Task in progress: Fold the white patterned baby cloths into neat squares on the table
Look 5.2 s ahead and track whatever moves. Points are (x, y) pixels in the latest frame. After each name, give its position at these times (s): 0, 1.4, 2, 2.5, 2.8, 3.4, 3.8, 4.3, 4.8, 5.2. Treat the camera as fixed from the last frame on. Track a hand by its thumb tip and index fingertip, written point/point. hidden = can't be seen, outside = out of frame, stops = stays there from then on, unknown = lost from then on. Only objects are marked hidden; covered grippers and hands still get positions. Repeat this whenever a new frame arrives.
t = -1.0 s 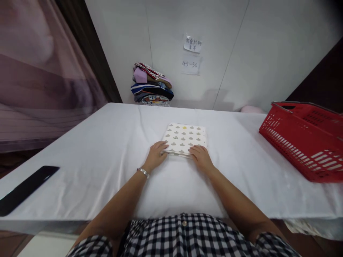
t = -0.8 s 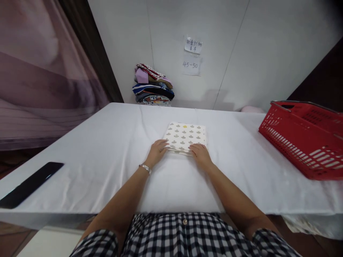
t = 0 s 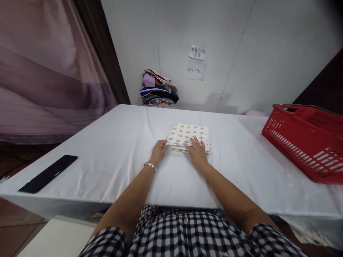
left hand: (168, 144)/(169, 141) (167, 143)/(168, 144) (167, 143)/(168, 144) (167, 143)/(168, 144) (168, 144)/(169, 144) (177, 127)/(174, 124) (178, 125)/(176, 126) (176, 127)/(174, 123) (174, 152)/(175, 149) (184, 154)/(188, 153)
right hand: (190, 151)/(187, 149) (178, 149)/(176, 148) (175, 148)/(173, 147) (174, 146)/(173, 146) (176, 148)/(174, 147) (174, 150)/(175, 151) (175, 150)/(172, 151) (174, 150)/(174, 152) (181, 152)/(182, 151) (198, 154)/(197, 153)

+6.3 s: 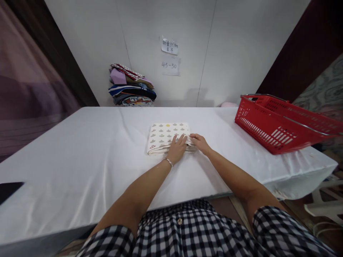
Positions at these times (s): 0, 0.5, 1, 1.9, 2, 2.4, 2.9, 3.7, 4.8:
left hand: (184, 146)/(186, 148) (183, 148)/(184, 150) (182, 150)/(184, 150) (184, 150)/(185, 151) (184, 150)/(185, 151) (184, 152)/(186, 151) (184, 152)/(186, 151) (183, 151)/(186, 150) (159, 153)/(161, 147)
right hand: (192, 140)/(189, 138) (189, 130)/(189, 131) (185, 124)/(186, 124) (172, 134)/(173, 128) (169, 133)/(169, 127) (161, 132)/(160, 126) (155, 132)/(153, 126) (173, 130)/(173, 124) (189, 151)/(185, 146)

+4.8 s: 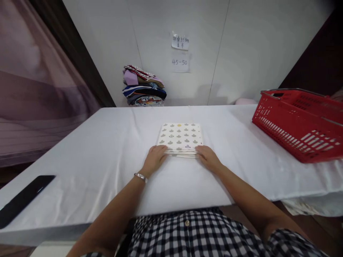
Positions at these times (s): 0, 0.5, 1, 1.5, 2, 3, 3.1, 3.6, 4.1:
left hand: (167, 155)/(170, 148) (171, 150)/(172, 149) (167, 151)/(170, 149) (172, 152)/(173, 149) (173, 152)/(174, 149) (181, 155)/(185, 153) (182, 155)/(186, 152) (182, 154)/(183, 155) (178, 156)/(180, 154)
right hand: (198, 155)/(194, 149) (198, 150)/(195, 151) (194, 154)/(190, 150) (191, 153)/(187, 150) (190, 151)/(188, 150) (190, 149)/(187, 149) (190, 150)/(187, 149) (190, 150)/(187, 149) (190, 154)/(186, 152)

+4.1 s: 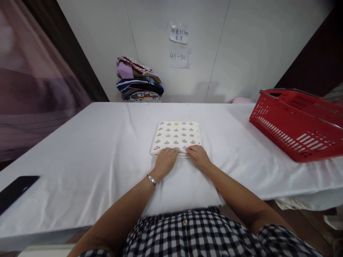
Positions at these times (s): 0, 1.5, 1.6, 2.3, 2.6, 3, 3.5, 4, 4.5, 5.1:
white mushroom-patterned baby cloth: (177, 138) (176, 137) (176, 137) (180, 130) (183, 147) stops
left hand: (176, 155)/(178, 153) (154, 154)/(165, 147) (152, 154)/(165, 146) (149, 122)/(147, 104) (158, 121)/(157, 116) (167, 130)/(163, 123) (174, 139)/(173, 131) (178, 141)/(176, 133) (179, 137)/(175, 130) (180, 138)/(175, 131)
right hand: (188, 153)/(184, 151) (198, 156)/(187, 150) (198, 156)/(187, 150) (217, 124)/(209, 109) (201, 120)/(197, 112) (193, 128)/(191, 123) (196, 130)/(194, 129) (198, 134)/(200, 137) (195, 130)/(198, 133) (197, 129)/(199, 131)

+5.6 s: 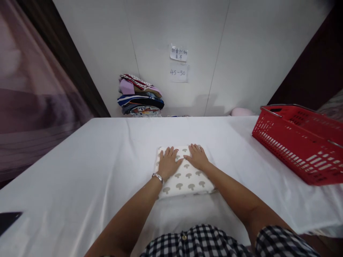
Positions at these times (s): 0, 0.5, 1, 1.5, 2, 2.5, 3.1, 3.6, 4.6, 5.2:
white mushroom-patterned baby cloth: (184, 171) (183, 170) (182, 169) (182, 169) (183, 158) (180, 163) stops
left hand: (182, 158)/(178, 149) (176, 164)/(171, 154) (165, 198)/(169, 181) (158, 196)/(169, 184) (150, 146)/(148, 131) unknown
right hand: (185, 156)/(188, 146) (188, 165)/(189, 155) (207, 196)/(198, 183) (209, 185)/(198, 179) (221, 145)/(215, 132) (197, 142)/(197, 138) (194, 156)/(191, 150) (198, 154)/(201, 156) (205, 156)/(204, 157) (209, 182)/(204, 175)

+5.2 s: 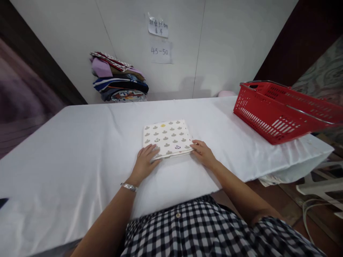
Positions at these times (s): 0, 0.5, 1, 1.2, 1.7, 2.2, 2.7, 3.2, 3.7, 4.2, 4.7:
left hand: (160, 159)/(159, 150) (160, 157)/(161, 150) (162, 152)/(163, 150) (161, 154)/(163, 151) (157, 155)/(159, 150) (168, 158)/(171, 156) (171, 155)/(177, 152) (175, 155)/(176, 153) (175, 151)/(178, 151) (176, 150)/(176, 152) (175, 156)/(177, 157)
right hand: (194, 151)/(189, 147) (195, 148)/(189, 147) (187, 146)/(183, 146) (187, 148)/(183, 148) (183, 152)/(178, 148) (183, 146)/(177, 145) (183, 147)/(177, 144) (183, 147)/(178, 145) (183, 146)/(177, 143) (179, 122)/(178, 120) (175, 123)/(175, 124)

